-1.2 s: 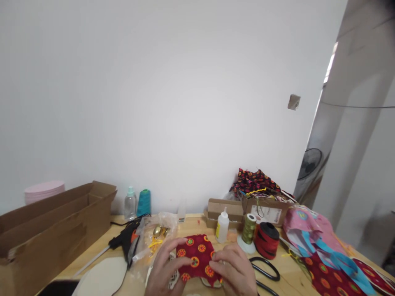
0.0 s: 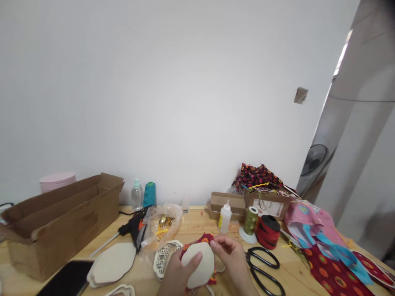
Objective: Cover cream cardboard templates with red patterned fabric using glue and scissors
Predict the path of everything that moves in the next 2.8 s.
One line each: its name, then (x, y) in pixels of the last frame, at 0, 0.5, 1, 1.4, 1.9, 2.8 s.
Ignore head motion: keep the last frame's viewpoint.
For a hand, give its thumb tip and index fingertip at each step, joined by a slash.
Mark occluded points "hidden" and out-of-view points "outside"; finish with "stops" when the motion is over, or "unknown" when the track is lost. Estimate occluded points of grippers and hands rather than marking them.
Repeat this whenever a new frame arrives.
cream cardboard template with red patterned fabric: (199, 262) (194, 260) (203, 258) (212, 261) (208, 267) (209, 271)
left hand: (202, 249)/(196, 247) (197, 244)/(193, 242) (206, 261)/(213, 247) (212, 263)/(220, 245) (207, 255)/(205, 254) (204, 250)/(205, 244)
right hand: (212, 241)/(211, 246) (238, 242)/(236, 239) (233, 279)/(223, 263) (218, 261)/(207, 259) (231, 254)/(225, 255) unknown

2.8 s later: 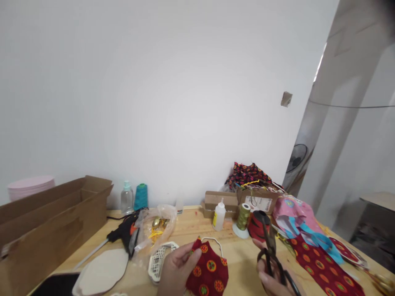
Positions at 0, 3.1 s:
cream cardboard template with red patterned fabric: (207, 271) (202, 260)

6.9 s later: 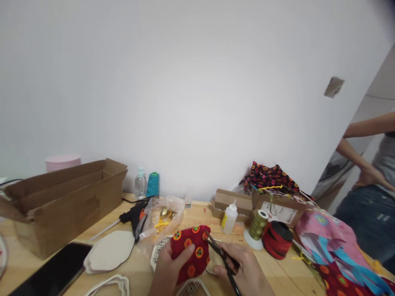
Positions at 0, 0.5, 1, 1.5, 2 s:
cream cardboard template with red patterned fabric: (190, 252) (203, 250) (209, 253) (186, 241) (184, 239)
black scissors: (224, 259) (226, 258) (243, 254) (235, 253) (218, 265)
left hand: (196, 243)/(190, 236) (199, 264)/(212, 249) (209, 259)/(192, 224) (194, 239)/(188, 225) (191, 237)/(185, 226)
right hand: (215, 267)/(217, 260) (221, 250)/(213, 254) (227, 245)/(229, 244) (221, 253)/(219, 238) (208, 270)/(207, 267)

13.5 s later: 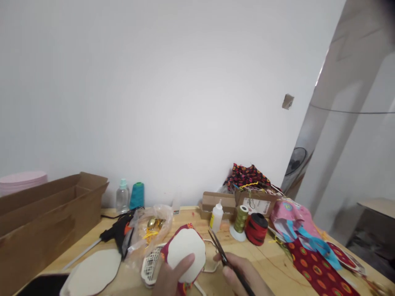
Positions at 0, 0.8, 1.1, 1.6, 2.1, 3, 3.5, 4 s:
cream cardboard template with red patterned fabric: (186, 256) (190, 258) (191, 257) (192, 259) (192, 261) (194, 262) (200, 261) (174, 243)
black scissors: hidden (226, 267) (225, 267) (224, 268) (250, 268) (234, 259) (227, 244) (213, 237)
small red fabric scrap: hidden hidden hidden (217, 264) (238, 267) hidden hidden (240, 269)
left hand: (194, 252)/(191, 236) (200, 254)/(193, 240) (200, 254)/(195, 240) (201, 257)/(199, 246) (202, 257)/(193, 235) (202, 261)/(198, 247) (203, 264)/(199, 244) (184, 245)/(175, 234)

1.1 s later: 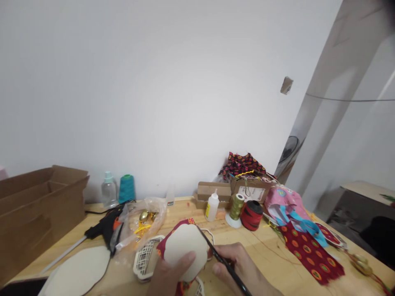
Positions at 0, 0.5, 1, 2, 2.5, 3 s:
cream cardboard template with red patterned fabric: (185, 252) (187, 253) (186, 255) (188, 256) (195, 256) (167, 238)
black scissors: (222, 260) (221, 259) (247, 257) (231, 250) (224, 236) (209, 229)
small red fabric scrap: hidden (213, 256) (235, 257) hidden hidden (237, 260)
left hand: (194, 249)/(190, 233) (197, 251)/(194, 239) (197, 251)/(187, 228) (197, 255)/(193, 240) (199, 258)/(193, 237) (178, 239)/(168, 229)
right hand: (211, 270)/(211, 274) (209, 277)/(212, 274) (251, 261)/(234, 256) (230, 258)/(219, 255) (209, 239)/(212, 223) (195, 226)/(198, 214)

